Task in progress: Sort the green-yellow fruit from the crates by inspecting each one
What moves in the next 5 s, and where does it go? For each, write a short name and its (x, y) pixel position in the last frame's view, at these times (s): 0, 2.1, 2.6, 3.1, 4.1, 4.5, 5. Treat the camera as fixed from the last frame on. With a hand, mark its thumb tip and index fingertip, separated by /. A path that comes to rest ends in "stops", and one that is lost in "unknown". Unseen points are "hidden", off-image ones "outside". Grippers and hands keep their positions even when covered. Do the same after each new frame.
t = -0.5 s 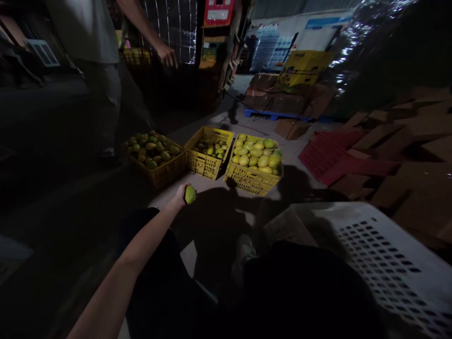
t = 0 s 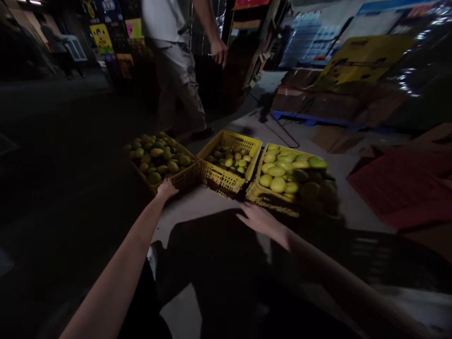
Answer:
yellow crate full of fruit: (161, 164) (221, 247) (221, 247) (221, 246) (233, 266) stops
green ridged fruit: hidden hidden (211, 226) (207, 208) (211, 207) (244, 211) (256, 211)
yellow-green fruit with pale blemish: hidden hidden hidden hidden (311, 246) (357, 257) (336, 236)
left hand: (177, 192)/(171, 180) (313, 305)/(316, 322) (204, 213)/(219, 207) (203, 197)/(216, 191) (207, 201)/(214, 192) (238, 202)/(241, 195) (254, 198)/(260, 197)
right hand: (235, 214)/(234, 207) (299, 300)/(286, 293) outside/(302, 318) (296, 258)/(290, 251) (304, 255)/(305, 236) (391, 273)/(357, 250) (357, 236)/(339, 226)

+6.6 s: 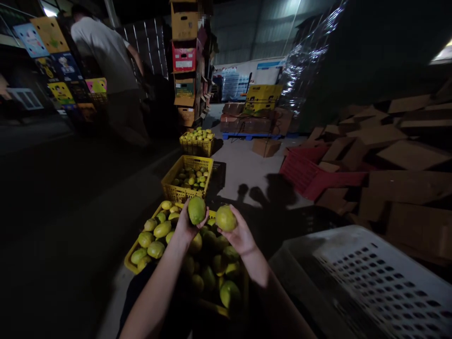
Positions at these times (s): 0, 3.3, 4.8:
white perforated plastic crate: (357, 287) (299, 212) (265, 191)
green ridged fruit: (197, 210) (190, 223) (192, 222)
yellow-green fruit with pale blemish: (226, 218) (200, 208) (200, 207)
left hand: (192, 198)/(197, 197) (189, 206)/(194, 214) (192, 205)/(195, 212)
right hand: (229, 205)/(225, 209) (260, 207)/(261, 210) (242, 204)/(254, 204)

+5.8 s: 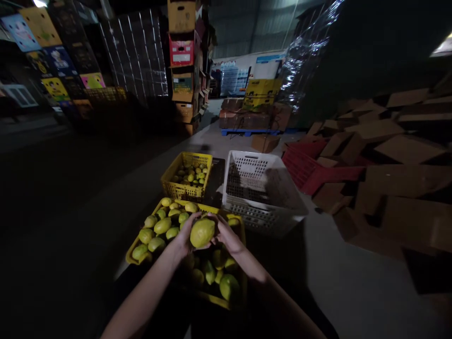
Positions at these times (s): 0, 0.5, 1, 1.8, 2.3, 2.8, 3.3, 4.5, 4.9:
green ridged fruit: (202, 233) (188, 207) (194, 206) (188, 207) (190, 209) (194, 204) (196, 199) (183, 203) (195, 198)
yellow-green fruit with pale blemish: (211, 221) (223, 211) (231, 211) (222, 216) (224, 217) (221, 210) (222, 207) (222, 214) (223, 209)
left hand: (202, 213)/(213, 224) (185, 195)/(194, 197) (191, 200)/(196, 194) (183, 199)/(188, 196) (187, 203)/(193, 196) (189, 198)/(197, 198) (191, 191)/(202, 198) (180, 193)/(191, 200) (197, 193)/(197, 194)
right hand: (208, 215)/(207, 217) (225, 203)/(224, 199) (233, 205)/(228, 202) (226, 204)/(220, 208) (228, 205)/(223, 208) (227, 203)/(217, 203) (229, 199)/(219, 203) (226, 205)/(218, 208) (228, 203)/(225, 200)

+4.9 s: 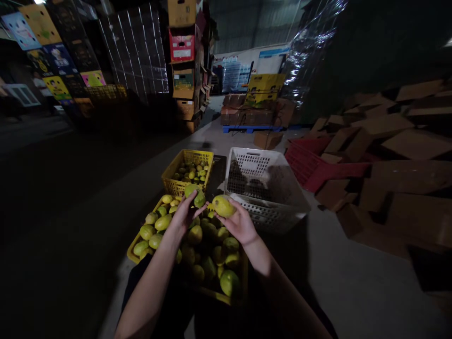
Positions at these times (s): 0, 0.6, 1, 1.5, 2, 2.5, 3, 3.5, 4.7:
green ridged fruit: (195, 195) (190, 193) (193, 191) (197, 191) (193, 192) (193, 191) (200, 201) (202, 196) (191, 205)
yellow-green fruit with pale blemish: (223, 206) (218, 206) (226, 202) (227, 200) (222, 200) (210, 206) (223, 200) (227, 198) (230, 211)
left hand: (198, 190)/(198, 191) (190, 185)/(190, 189) (204, 198)/(187, 186) (206, 201)/(192, 184) (184, 194)/(190, 187) (186, 190)/(188, 187) (209, 213)/(199, 192) (199, 204)/(195, 188) (187, 192)/(195, 194)
right hand: (228, 199)/(226, 197) (221, 203)/(219, 202) (217, 207)/(234, 194) (220, 206)/(230, 193) (220, 205)/(225, 193) (207, 210)/(211, 197) (215, 209)/(232, 194) (237, 200)/(234, 193) (233, 197)/(223, 203)

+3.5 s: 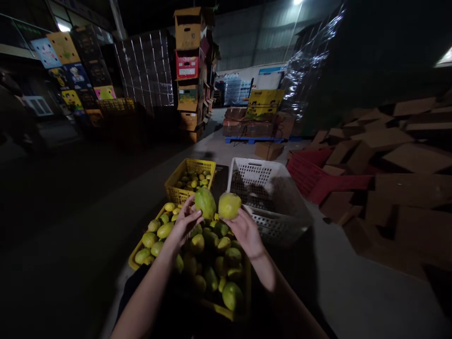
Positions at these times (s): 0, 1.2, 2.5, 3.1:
green ridged fruit: (205, 202) (193, 211) (196, 214) (196, 216)
yellow-green fruit with pale blemish: (229, 205) (231, 219) (227, 221) (231, 222)
left hand: (202, 210)/(198, 195) (190, 199)/(197, 201) (193, 199)/(201, 200) (190, 203)/(200, 206)
right hand: (238, 208)/(235, 201) (234, 205)/(224, 211) (234, 204)/(221, 209) (231, 209)/(227, 212)

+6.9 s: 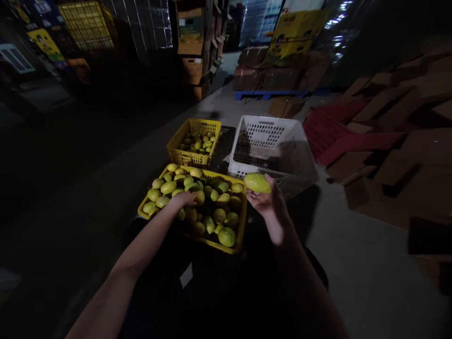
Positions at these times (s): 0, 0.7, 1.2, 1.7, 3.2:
smooth yellow-green fruit: (257, 183) (254, 183) (230, 181) (235, 184) (236, 186)
yellow oval fruit: hidden (208, 189) (201, 178) (207, 179) (204, 173)
left hand: (199, 198)/(195, 196) (202, 176)/(207, 179) (194, 165)/(205, 169) (201, 165)/(207, 169) (196, 166)/(205, 164)
right hand: (266, 174)/(260, 176) (261, 172)/(253, 176) (238, 171)/(235, 171) (244, 167)/(230, 171) (242, 180)/(238, 178)

